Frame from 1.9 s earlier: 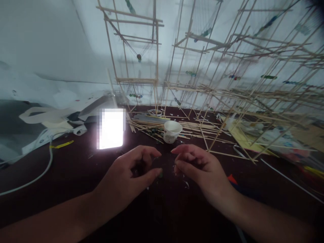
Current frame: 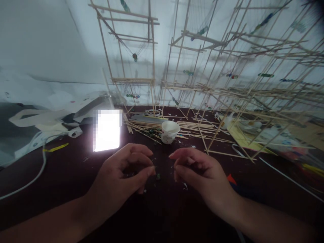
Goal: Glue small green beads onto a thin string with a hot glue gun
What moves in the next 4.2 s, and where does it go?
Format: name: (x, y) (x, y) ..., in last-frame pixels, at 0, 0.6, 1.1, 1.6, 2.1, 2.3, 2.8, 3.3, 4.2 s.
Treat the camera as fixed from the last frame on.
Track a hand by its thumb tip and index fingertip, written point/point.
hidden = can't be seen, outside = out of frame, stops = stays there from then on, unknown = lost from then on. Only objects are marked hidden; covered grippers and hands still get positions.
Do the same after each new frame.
thin string: (166, 168) (167, 169) (167, 166) (161, 174) (164, 169) (159, 161) (165, 173) (164, 175) (163, 175)
left hand: (152, 166)/(150, 159) (155, 172)/(157, 168) (153, 165)/(153, 169) (156, 174)/(159, 179) (155, 166)/(156, 171) (144, 148)/(143, 152) (159, 175)/(163, 170) (158, 174)/(161, 179) (157, 175)/(161, 179)
right hand: (174, 171)/(171, 161) (174, 171)/(171, 160) (175, 169)/(170, 160) (163, 182)/(160, 162) (167, 173)/(164, 159) (168, 173)/(165, 158) (163, 178)/(162, 160) (161, 182)/(160, 166) (163, 182)/(160, 165)

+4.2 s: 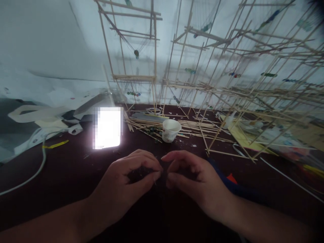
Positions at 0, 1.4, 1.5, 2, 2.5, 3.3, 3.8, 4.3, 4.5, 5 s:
thin string: (165, 173) (162, 158) (161, 153) (152, 140) (164, 185) (169, 179) (165, 173) (164, 174) (164, 172) (159, 164)
left hand: (158, 173)/(162, 177) (145, 150)/(145, 154) (141, 144)/(141, 148) (118, 124)/(119, 127) unknown
right hand: (164, 181)/(161, 164) (173, 164)/(171, 151) (175, 160)/(174, 149) (180, 154)/(179, 146) (163, 178)/(159, 184) (151, 199)/(150, 215) (160, 183)/(166, 171) (160, 178)/(165, 170) (163, 174)/(169, 171) (170, 171)/(172, 169)

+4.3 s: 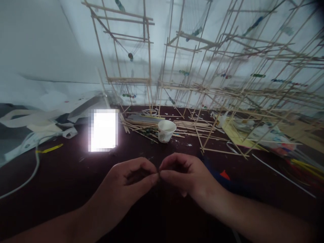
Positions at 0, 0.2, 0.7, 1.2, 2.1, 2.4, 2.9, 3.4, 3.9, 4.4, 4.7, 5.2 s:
thin string: (159, 173) (159, 171) (154, 164) (157, 164) (155, 177) (154, 177) (155, 176) (155, 173) (156, 170) (156, 167) stops
left hand: (159, 175)/(155, 184) (156, 171)/(154, 179) (146, 155)/(144, 163) (149, 159)/(143, 167) (147, 174)/(144, 179) (147, 174)/(146, 178) (147, 172)/(147, 176) (149, 169)/(147, 174) (148, 167)/(147, 171) (148, 164)/(147, 166) stops
right hand: (154, 177)/(160, 169) (156, 173)/(163, 170) (164, 170)/(166, 168) (168, 171)/(168, 168) (173, 182)/(162, 190) (174, 180)/(168, 193) (174, 179)/(167, 191) (176, 176)/(164, 182) (177, 173)/(166, 180) (177, 170)/(165, 174) stops

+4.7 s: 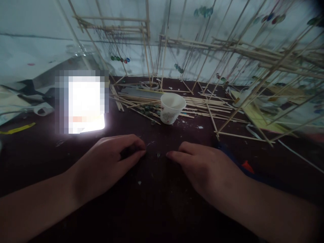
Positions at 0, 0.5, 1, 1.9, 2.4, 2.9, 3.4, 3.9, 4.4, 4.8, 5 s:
left hand: (145, 150)/(144, 152) (143, 150)/(146, 152) (141, 153)/(150, 157) (130, 160)/(149, 156) (128, 161)/(149, 157) (129, 160)/(150, 157) (128, 160)/(149, 156) (128, 161)/(149, 157) (128, 160)/(149, 155) (129, 161)/(149, 156) (131, 162)/(149, 156)
right hand: (185, 161)/(168, 161) (181, 161)/(166, 161) (179, 163)/(167, 160) (184, 165)/(165, 154) (181, 163)/(165, 156) (182, 166)/(164, 154) (180, 164)/(164, 155) (182, 168)/(163, 155) (182, 166)/(164, 155) (182, 166)/(163, 154) (184, 165)/(169, 160)

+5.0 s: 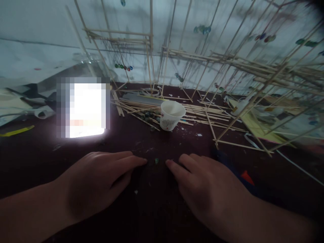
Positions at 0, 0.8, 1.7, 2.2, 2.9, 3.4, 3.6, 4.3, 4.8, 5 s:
left hand: (129, 169)/(147, 163) (134, 163)/(143, 159) (137, 171)/(153, 160) (136, 171)/(152, 162) (137, 171)/(153, 164) (138, 170)/(152, 165) (138, 170)/(152, 165) (137, 171)/(153, 163) stops
right hand: (183, 174)/(168, 168) (175, 174)/(164, 161) (171, 179)/(161, 164) (167, 177)/(160, 162) (161, 184)/(160, 162) (160, 185)/(161, 162) (160, 187)/(160, 163) (161, 188)/(160, 161) (161, 186)/(160, 161) (160, 185)/(159, 161)

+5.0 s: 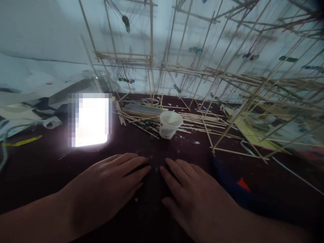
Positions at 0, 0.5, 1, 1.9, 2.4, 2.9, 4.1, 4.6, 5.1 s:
right hand: (160, 193)/(159, 169) (160, 196)/(159, 169) (160, 195)/(159, 169) (160, 199)/(159, 169) (160, 196)/(160, 169) (160, 195)/(159, 168) (163, 193)/(159, 168) (165, 192)/(160, 169) (168, 190)/(160, 170)

